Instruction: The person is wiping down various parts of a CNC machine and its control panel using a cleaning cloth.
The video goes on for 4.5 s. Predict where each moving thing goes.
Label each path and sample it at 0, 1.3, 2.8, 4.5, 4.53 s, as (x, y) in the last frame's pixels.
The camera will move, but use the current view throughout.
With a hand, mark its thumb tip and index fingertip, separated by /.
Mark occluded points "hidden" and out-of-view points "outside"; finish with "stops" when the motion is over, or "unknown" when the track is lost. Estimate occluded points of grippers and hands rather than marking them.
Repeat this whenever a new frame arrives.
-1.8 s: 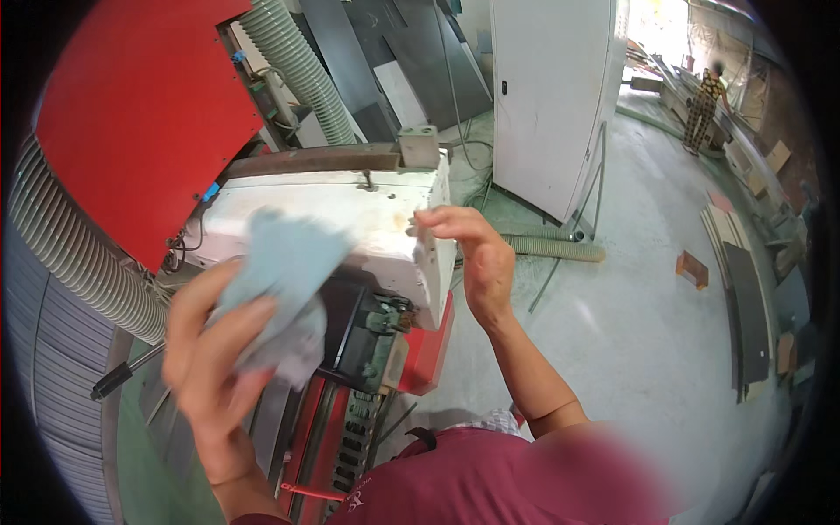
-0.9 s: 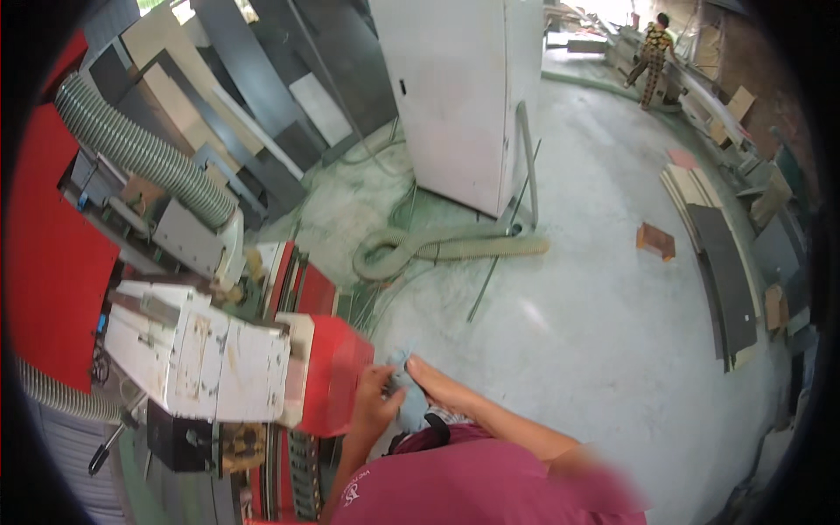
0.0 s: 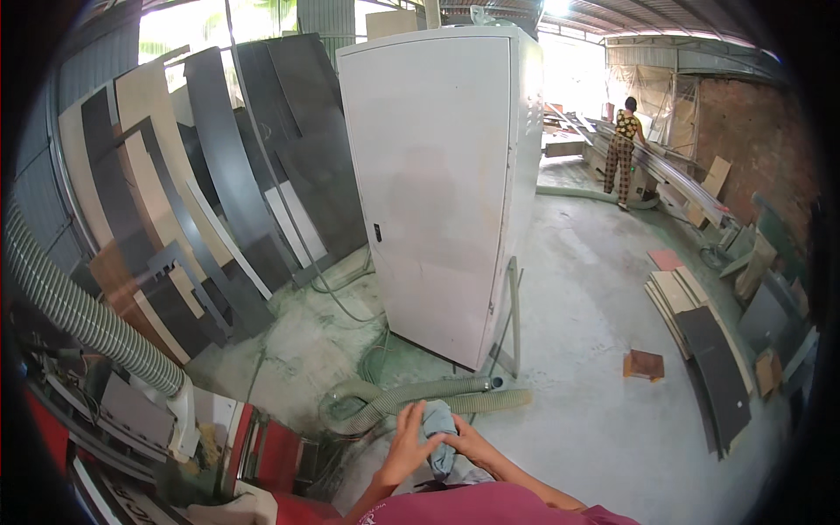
light blue cleaning cloth: (440, 433) (496, 76) (471, 96) (435, 217) (434, 205)
left hand: (442, 436)/(422, 402) (505, 74)/(489, 55) (480, 94)/(460, 74) (426, 210)/(413, 216) (430, 195)/(415, 199)
right hand: (436, 435)/(434, 417) (494, 21)/(489, 22) (511, 21)/(505, 21) (519, 20)/(509, 16) (521, 21)/(512, 17)

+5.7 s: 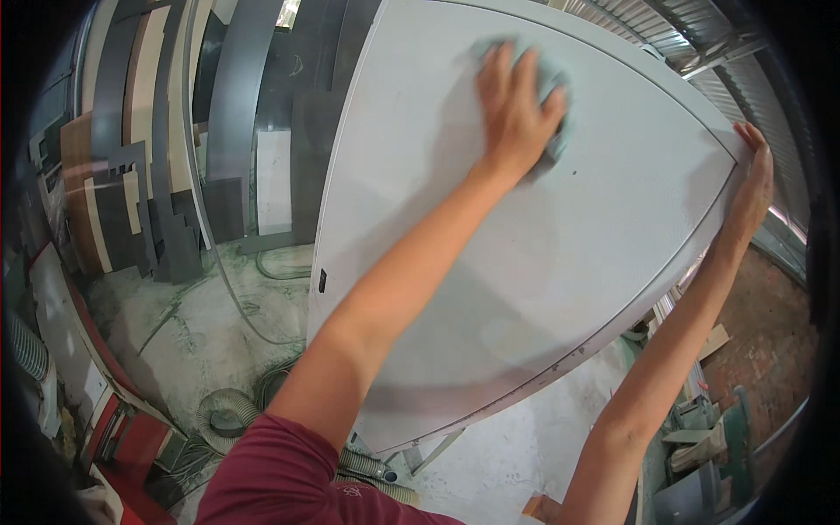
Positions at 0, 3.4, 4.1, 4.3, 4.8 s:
light blue cleaning cloth: (538, 94) (547, 260) (596, 264) (606, 279) (734, 205)
left hand: (549, 98)/(523, 56) (566, 250)/(546, 205) (626, 236)/(605, 208) (633, 259)/(613, 230) (735, 198)/(766, 187)
right hand: (761, 144)/(741, 117) (689, 305)/(712, 265) (691, 326)/(693, 278) (704, 266)/(708, 226) (694, 178)/(716, 169)

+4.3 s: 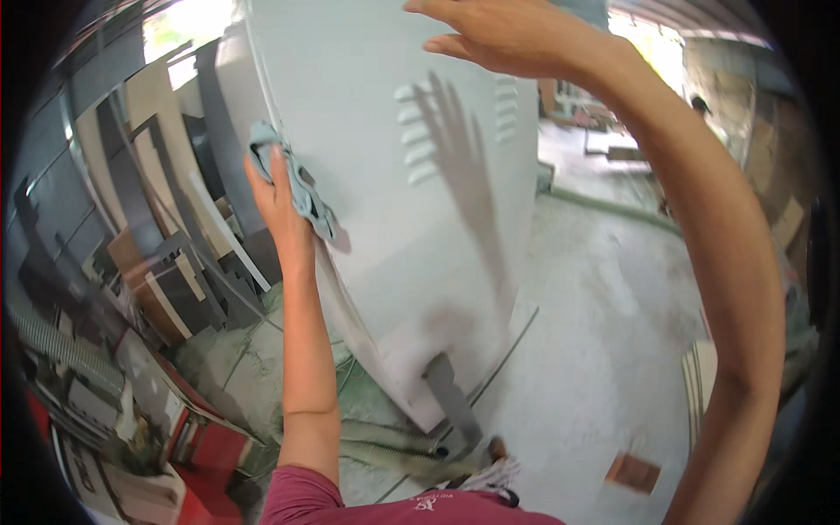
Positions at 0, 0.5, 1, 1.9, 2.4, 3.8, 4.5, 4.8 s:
light blue cleaning cloth: (291, 177) (278, 4) (327, 147) (296, 41) (455, 224) (474, 51) (493, 80) (508, 129)
left hand: (267, 150)/(262, 141) outside (325, 140)/(291, 117) (305, 17)/outside (466, 217)/(442, 211) (477, 52)/(473, 22) (488, 87)/(493, 57) (503, 134)/(505, 109)
right hand: (426, 56)/(418, 13) outside outside outside outside unknown

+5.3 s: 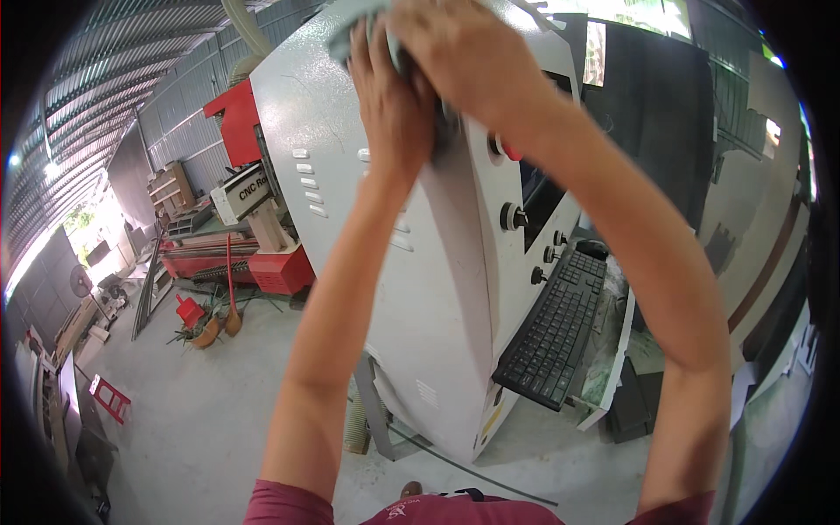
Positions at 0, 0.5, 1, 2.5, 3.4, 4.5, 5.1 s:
light blue cleaning cloth: (394, 63) (437, 328) (429, 338) (361, 230) (473, 315) (375, 308) (418, 375)
left hand: (430, 66)/(387, 25) (467, 336)/(437, 312) (450, 336)/(410, 314) (386, 250)/(354, 213) (487, 360)/(480, 322) (392, 318)/(368, 295) (422, 369)/(400, 359)
right hand: (422, 51)/(410, 17) (467, 350)/(443, 325) (471, 359)/(455, 341) (438, 222)/(429, 181) (477, 309)/(476, 285) (476, 333)/(464, 316) (472, 337)/(459, 325)

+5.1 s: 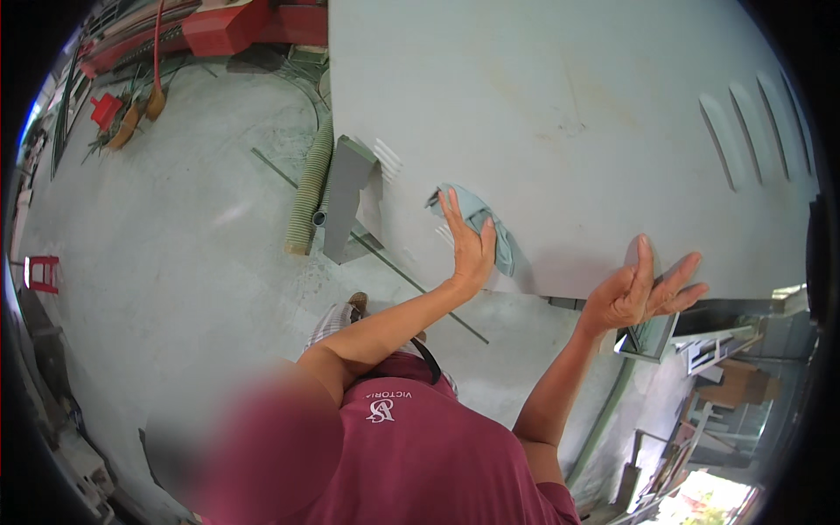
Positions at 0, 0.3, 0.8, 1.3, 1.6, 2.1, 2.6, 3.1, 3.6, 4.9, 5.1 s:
light blue cleaning cloth: (478, 223) (498, 173) (554, 322) (740, 378) hidden hidden hidden (692, 307) (725, 251) hidden hidden
left hand: (487, 217)/(448, 188) (514, 187)/(477, 142) (548, 335)/(540, 301) (642, 369)/(672, 325) (693, 273)/(741, 259) (689, 262)/(735, 250) (659, 255)/(662, 203) (711, 323)/(716, 262) (730, 249)/(769, 245) (709, 254)/(748, 254) (700, 263)/(736, 272)
right hand: (642, 260)/(635, 236) (585, 282)/(582, 255) (544, 360)/(574, 327) (706, 389)/(755, 390) unknown

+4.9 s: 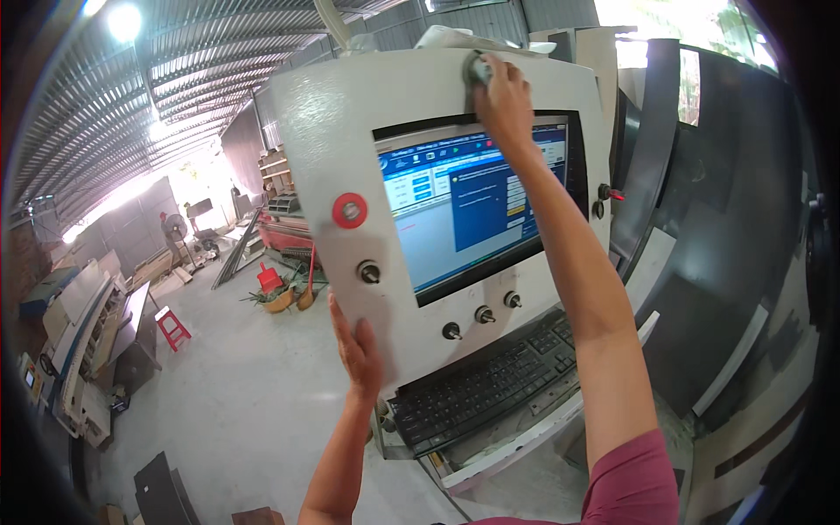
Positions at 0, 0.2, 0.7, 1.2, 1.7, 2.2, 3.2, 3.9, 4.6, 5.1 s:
light blue cleaning cloth: (480, 74) (440, 93) (555, 80) (594, 163) (604, 241) (585, 245) (550, 246) (413, 289) (381, 313) (418, 369)
left hand: (360, 322)/(330, 297) (352, 328)/(320, 306) (338, 326)/(335, 312) (325, 329)/(322, 319) (326, 329)/(321, 319) (329, 324)/(325, 317) (345, 320)/(341, 309) (344, 321)/(346, 309) (337, 326)/(335, 307) (339, 324)/(331, 305)
right hand: (470, 88)/(474, 56) (448, 112)/(447, 76) (571, 88)/(572, 70) (592, 159)/(594, 140) (603, 228)/(601, 219) (575, 256)/(586, 236) (551, 265)/(542, 262) (403, 332)/(393, 330) (368, 351)/(357, 344) (407, 394)/(403, 391)

